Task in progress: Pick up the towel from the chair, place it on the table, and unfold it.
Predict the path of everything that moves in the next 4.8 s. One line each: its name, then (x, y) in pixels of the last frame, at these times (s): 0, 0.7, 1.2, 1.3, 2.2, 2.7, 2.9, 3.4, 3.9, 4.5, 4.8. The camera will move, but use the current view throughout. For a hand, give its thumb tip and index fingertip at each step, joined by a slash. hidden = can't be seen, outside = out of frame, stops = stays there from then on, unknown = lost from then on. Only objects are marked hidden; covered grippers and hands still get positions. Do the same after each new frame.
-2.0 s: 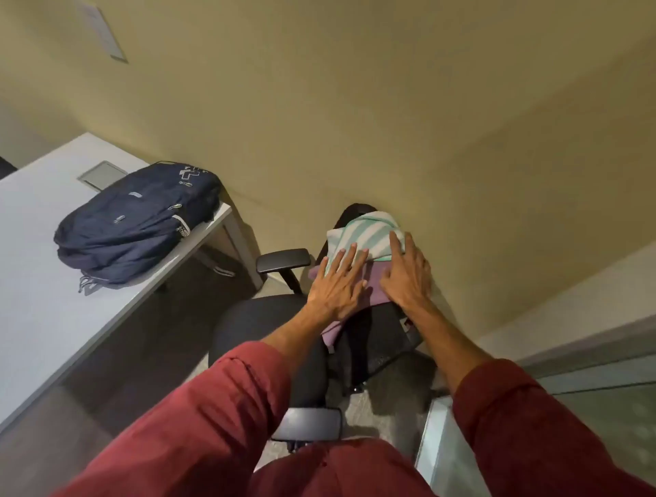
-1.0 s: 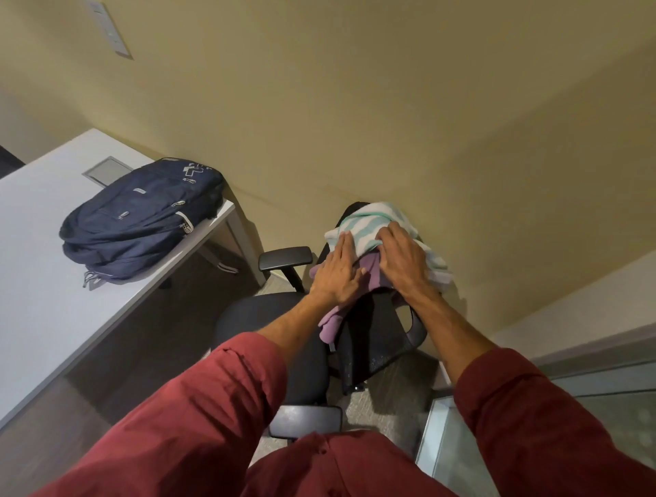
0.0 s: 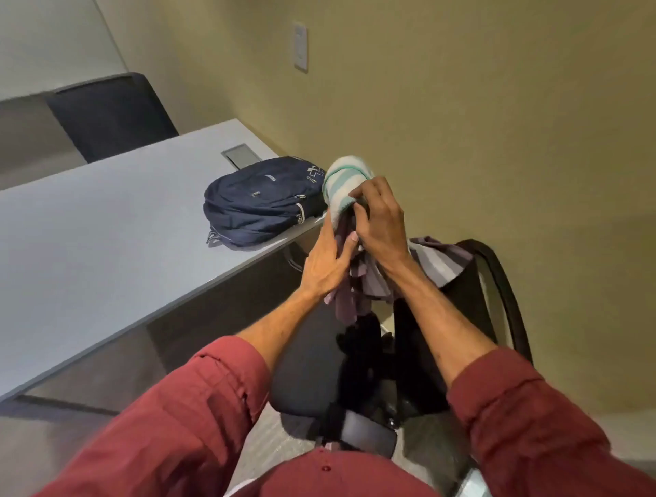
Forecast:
green and white striped towel: (346, 181) (82, 171) outside outside outside outside (44, 171) (50, 175) (38, 172) (32, 167) (18, 152)
purple and grey T-shirt: (361, 273) (98, 277) (17, 226) (16, 209) outside outside (17, 155) (31, 178) stops
left hand: (356, 230)/(337, 200) (121, 230)/(92, 203) (27, 183)/outside (21, 170)/outside outside (22, 148)/outside (44, 190)/(21, 177) (57, 206)/(39, 192) (54, 206)/(36, 191) (38, 199)/(19, 183) (18, 169)/outside
right hand: (362, 203)/(357, 199) (111, 196)/(103, 187) (8, 150)/(3, 142) (3, 137)/outside outside (16, 130)/(16, 130) (60, 191)/(64, 177) (56, 201)/(58, 179) (43, 168)/(47, 159) (43, 143)/(43, 146) (18, 131)/(22, 132)

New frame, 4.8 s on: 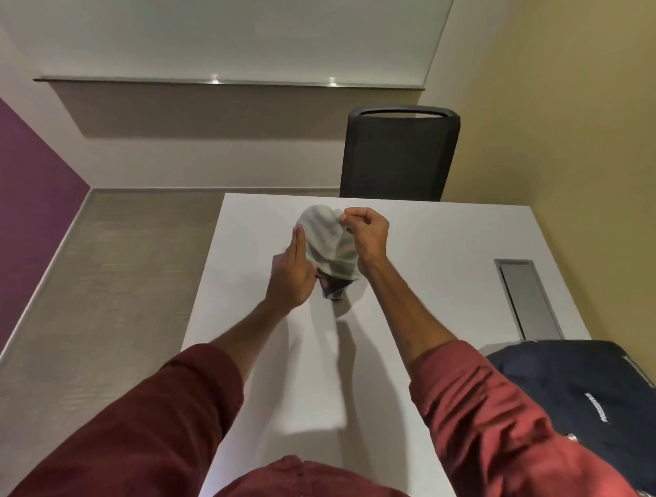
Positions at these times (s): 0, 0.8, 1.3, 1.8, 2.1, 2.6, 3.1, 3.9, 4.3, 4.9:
green and white striped towel: (328, 241) (383, 361) (374, 376) (353, 391) (338, 385) (329, 373) (325, 387) (320, 306) (299, 336) (298, 371)
left hand: (318, 264)/(299, 229) (371, 314)/(376, 298) (376, 348)/(379, 325) (355, 361)/(347, 360) (329, 355)/(323, 363) (272, 373)/(266, 375) (240, 366)/(241, 358) (218, 288)/(227, 287) (215, 371)/(217, 363) (240, 439)/(236, 403)
right hand: (344, 217)/(344, 216) (377, 307)/(366, 296) (375, 337)/(374, 322) (381, 354)/(375, 341) (396, 363)/(389, 361) (389, 341)/(396, 350) (389, 415)/(393, 407) (428, 305)/(409, 292) (391, 371)/(380, 358) (356, 424)/(352, 410)

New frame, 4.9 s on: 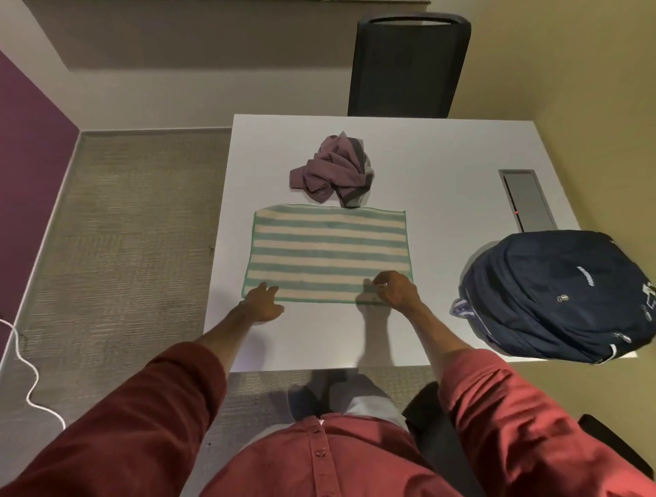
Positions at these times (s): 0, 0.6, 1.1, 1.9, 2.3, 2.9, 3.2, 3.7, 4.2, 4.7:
green and white striped towel: (328, 254) (332, 254) (333, 263) (334, 268) (334, 269) (333, 258) (333, 254) (335, 243) (335, 244) (331, 249)
left hand: (283, 307)/(274, 284) (299, 318)/(288, 290) (305, 332)/(289, 302) (282, 329)/(273, 311) (274, 325)/(276, 304) (282, 296)/(279, 286) (270, 270)/(267, 260) (258, 237)/(260, 231) (264, 221)/(262, 213) (302, 246)/(287, 225)
right hand: (383, 289)/(378, 283) (361, 320)/(364, 287) (372, 324)/(368, 293) (394, 312)/(387, 300) (392, 312)/(388, 300) (402, 291)/(400, 273) (416, 262)/(408, 254) (416, 221)/(409, 217) (410, 219)/(405, 211) (358, 244)/(364, 222)

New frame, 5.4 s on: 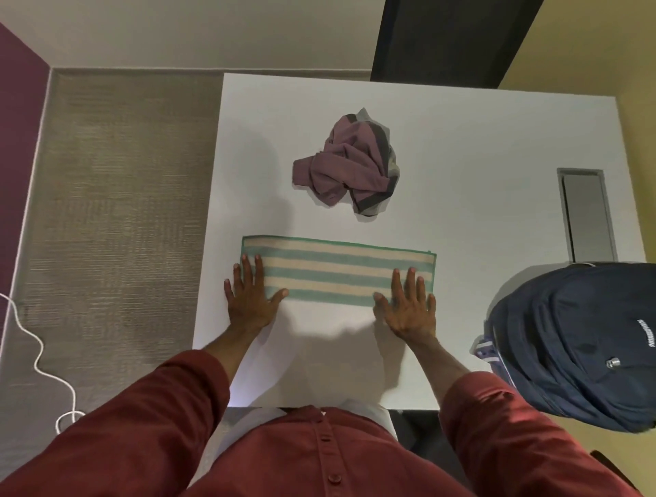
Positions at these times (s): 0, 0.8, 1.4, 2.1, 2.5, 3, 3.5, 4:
green and white striped towel: (338, 272) (336, 273) (358, 280) (334, 281) (323, 274) (312, 276) stops
left hand: (287, 288)/(257, 256) (297, 312)/(295, 280) (322, 329)/(323, 294) (319, 289)/(322, 288) (317, 283)/(315, 264) (278, 275)/(285, 263) (270, 283)/(262, 263) (287, 293)/(280, 261)
right hand: (379, 296)/(401, 270) (411, 306)/(426, 313) (449, 311)/(454, 309) (368, 279)/(368, 272) (321, 307)/(323, 289) (345, 310)/(344, 275) (340, 316)/(341, 282) (330, 304)/(337, 275)

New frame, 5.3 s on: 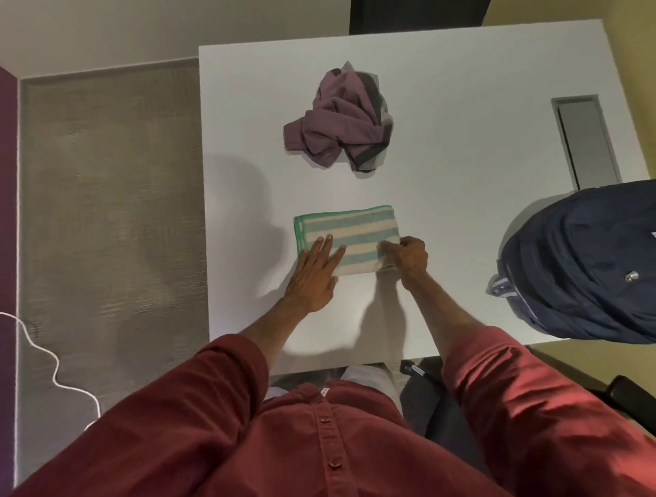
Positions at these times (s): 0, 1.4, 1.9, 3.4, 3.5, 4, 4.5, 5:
green and white striped towel: (348, 240) (324, 237) (328, 241) (339, 242) (337, 242) (340, 244) (355, 236) (408, 215)
left hand: (334, 275)/(339, 242) (311, 273)/(300, 241) (303, 248)/(295, 222) (321, 263)/(316, 236) (319, 255)/(319, 230) (321, 262)/(322, 229) (338, 258)/(339, 220) (393, 237)/(393, 201)
right hand: (385, 245)/(391, 248) (318, 255)/(323, 239) (307, 270)/(321, 243) (352, 262)/(359, 224) (348, 255)/(360, 222) (346, 254)/(356, 228) (363, 248)/(370, 221) (418, 225)/(424, 199)

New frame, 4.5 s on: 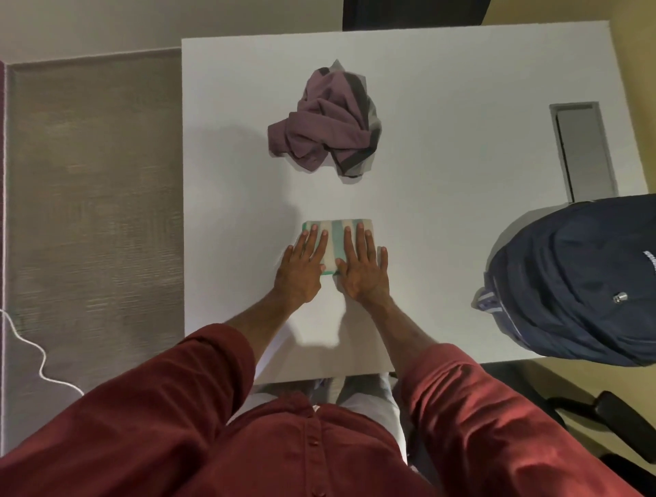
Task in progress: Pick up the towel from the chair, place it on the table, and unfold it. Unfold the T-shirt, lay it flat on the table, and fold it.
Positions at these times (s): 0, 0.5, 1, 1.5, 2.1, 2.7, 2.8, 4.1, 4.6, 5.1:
green and white striped towel: (337, 246) (393, 226) (444, 197) (476, 169) (489, 159) stops
purple and grey T-shirt: (328, 119) (328, 119) (328, 119) (328, 119) (328, 119) (328, 119) (328, 119) (327, 123) (320, 168) (314, 190)
left hand: (319, 268)/(321, 230) (377, 248)/(378, 211) (436, 214)/(430, 184) (468, 186)/(463, 156) (479, 178)/(476, 146) (473, 175)/(474, 147) (463, 181)/(465, 154) (302, 180)/(301, 141) (303, 208)/(312, 177) (294, 201)/(295, 199)
right hand: (344, 259)/(353, 231) (402, 237)/(410, 210) (455, 208)/(461, 181) (486, 178)/(493, 154) (498, 169)/(505, 145) (500, 169)/(510, 141) (493, 167)/(507, 138) (338, 169)/(341, 160) (325, 213)/(318, 216) (319, 228)/(329, 218)

